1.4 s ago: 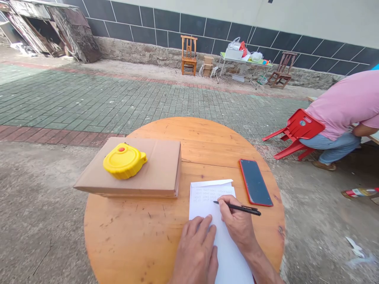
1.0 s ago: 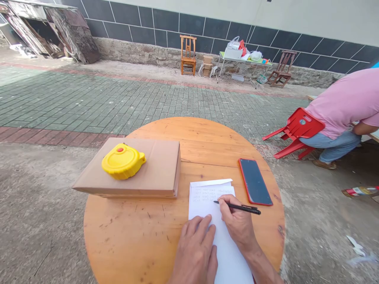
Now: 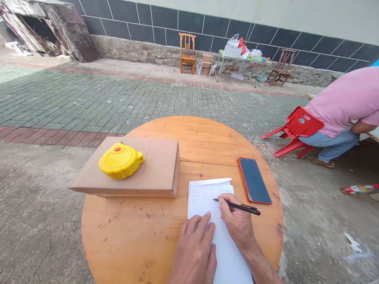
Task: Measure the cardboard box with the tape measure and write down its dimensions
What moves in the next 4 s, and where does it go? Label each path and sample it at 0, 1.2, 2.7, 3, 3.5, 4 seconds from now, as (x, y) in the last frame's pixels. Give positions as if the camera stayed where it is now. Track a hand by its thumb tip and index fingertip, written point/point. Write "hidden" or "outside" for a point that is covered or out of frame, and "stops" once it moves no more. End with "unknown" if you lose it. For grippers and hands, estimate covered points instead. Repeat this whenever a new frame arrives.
black pen: (238, 206) (239, 206) (217, 241) (217, 241) (217, 241) hidden
left hand: (208, 243)/(216, 227) (208, 242)/(216, 227) (207, 242)/(216, 231) (197, 258)/(205, 243) (195, 259)/(201, 235) (199, 257)/(200, 240)
right hand: (221, 198)/(218, 203) (223, 197)/(219, 202) (238, 225)/(220, 210) (235, 263)/(230, 244) (232, 249)/(226, 228) (163, 216)/(163, 189)

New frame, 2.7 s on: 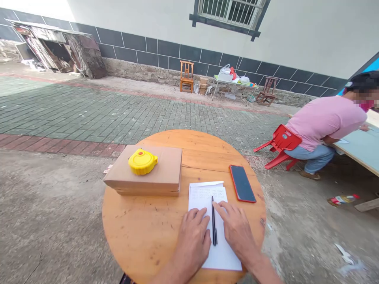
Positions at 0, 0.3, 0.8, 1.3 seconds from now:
left hand: (204, 231)/(211, 222) (196, 243)/(202, 231) (194, 243)/(199, 225) (197, 244)/(198, 231)
right hand: (228, 217)/(214, 205) (227, 249)/(222, 233) (224, 237)/(219, 222) (173, 200)/(173, 181)

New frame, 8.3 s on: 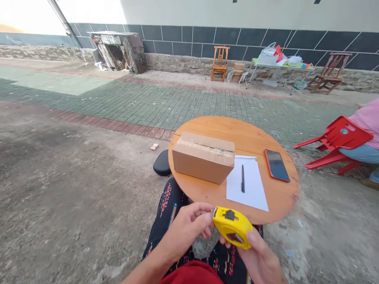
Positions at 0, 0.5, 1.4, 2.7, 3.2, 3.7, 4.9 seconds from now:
brown cardboard box: (203, 158) (203, 158) (203, 158) (203, 158) (203, 158) (204, 150) (205, 147)
yellow tape measure: (232, 226) (232, 200) (253, 146) (237, 173) (211, 168) (223, 157) (238, 163)
left hand: (214, 215)/(215, 214) (194, 183)/(189, 186) (185, 132)/(183, 136) (193, 125)/(193, 127) (212, 132)/(215, 134) (209, 130)/(204, 133) (192, 156)/(199, 143)
right hand: (248, 229)/(227, 222) (234, 201)/(227, 186) (252, 147)/(248, 148) (228, 176)/(234, 160) (200, 169)/(218, 155) (217, 157)/(224, 144) (234, 165)/(242, 154)

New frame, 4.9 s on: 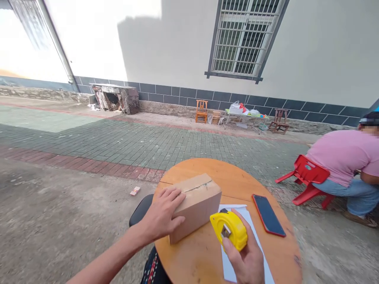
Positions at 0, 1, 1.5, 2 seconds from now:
brown cardboard box: (192, 207) (198, 198) stops
yellow tape measure: (229, 228) (219, 232) (211, 247) (215, 233)
left hand: (179, 218)/(186, 199) (204, 217)/(197, 227) (202, 232)/(195, 236) (195, 171)/(192, 174)
right hand: (226, 233)/(231, 213) (217, 240)/(218, 220) unknown

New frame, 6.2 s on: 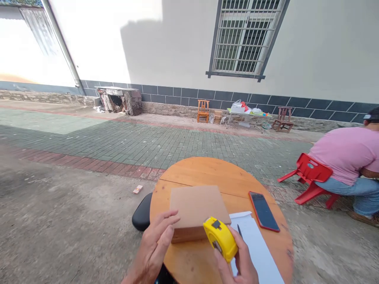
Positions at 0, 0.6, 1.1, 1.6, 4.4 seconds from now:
brown cardboard box: (198, 211) (198, 211) (196, 208) (189, 204) (187, 207)
yellow tape measure: (220, 238) (199, 198) stops
black pen: (240, 232) (247, 240) (250, 243) (232, 214) outside
left hand: (170, 229)/(180, 220) (178, 231)/(168, 213) (177, 212)/(166, 201) (170, 205)/(162, 196) outside
right hand: (220, 245)/(227, 227) (219, 225)/(217, 209) (253, 260)/(249, 262) (218, 225)/(216, 227) outside

